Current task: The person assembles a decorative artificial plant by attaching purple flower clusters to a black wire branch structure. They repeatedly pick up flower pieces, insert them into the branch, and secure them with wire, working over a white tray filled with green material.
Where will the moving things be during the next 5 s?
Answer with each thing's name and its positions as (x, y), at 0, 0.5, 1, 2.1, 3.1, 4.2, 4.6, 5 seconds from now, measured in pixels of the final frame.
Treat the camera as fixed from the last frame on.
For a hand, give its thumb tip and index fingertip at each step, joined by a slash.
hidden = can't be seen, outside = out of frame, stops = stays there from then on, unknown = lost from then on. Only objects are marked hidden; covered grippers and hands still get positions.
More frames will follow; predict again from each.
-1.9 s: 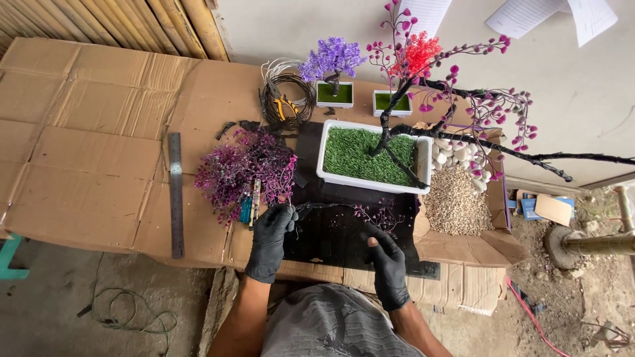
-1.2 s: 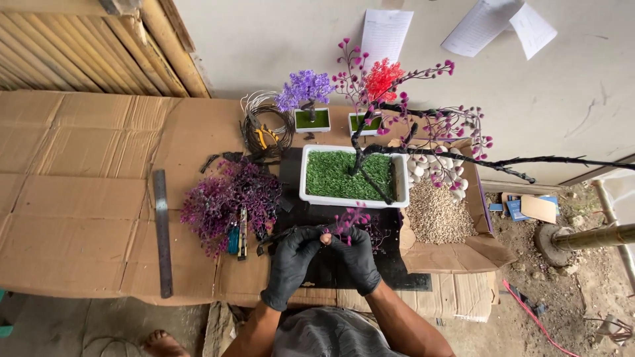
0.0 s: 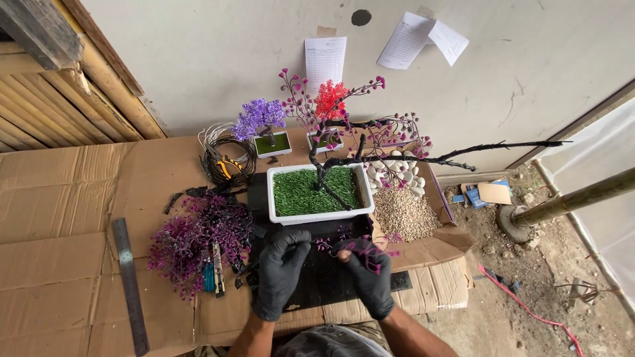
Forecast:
purple flower sprig: (363, 252) (415, 215) (398, 201) (400, 222) (406, 201) (392, 220) (388, 238) (384, 241)
left hand: (310, 247)/(309, 238) (346, 215)/(343, 203) (349, 212)/(346, 205) (352, 216)/(351, 212) (357, 220)/(351, 207) (352, 217)/(347, 210) (344, 216)/(338, 207) (350, 213)/(346, 209)
right hand: (341, 254)/(342, 249) (361, 212)/(362, 213) (360, 205)/(358, 200) (351, 214)/(360, 205) (350, 210)/(356, 209) (353, 215)/(363, 214) (351, 216)/(359, 221) (342, 213)/(360, 220)

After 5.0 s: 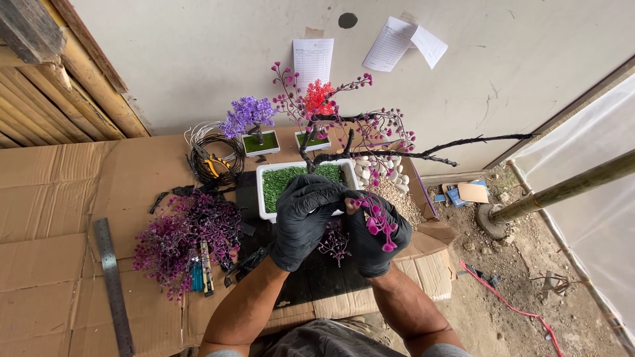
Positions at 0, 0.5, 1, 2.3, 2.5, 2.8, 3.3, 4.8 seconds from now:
purple flower sprig: (377, 219) (390, 217) (385, 223) (364, 195) (378, 196) (376, 212) (375, 213) (381, 190)
right hand: (337, 195)/(353, 202) (348, 198)/(357, 201) (354, 197)/(352, 196) (353, 206)/(359, 186) (352, 216)/(356, 182) (355, 205)/(355, 177) (362, 192)/(355, 176) (337, 191)/(349, 181)

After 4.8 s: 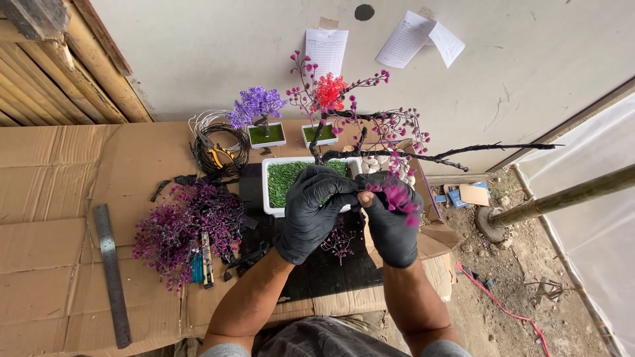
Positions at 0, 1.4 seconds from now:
purple flower sprig: (396, 194) (396, 208)
right hand: (349, 192)/(362, 182) (354, 193)/(360, 195)

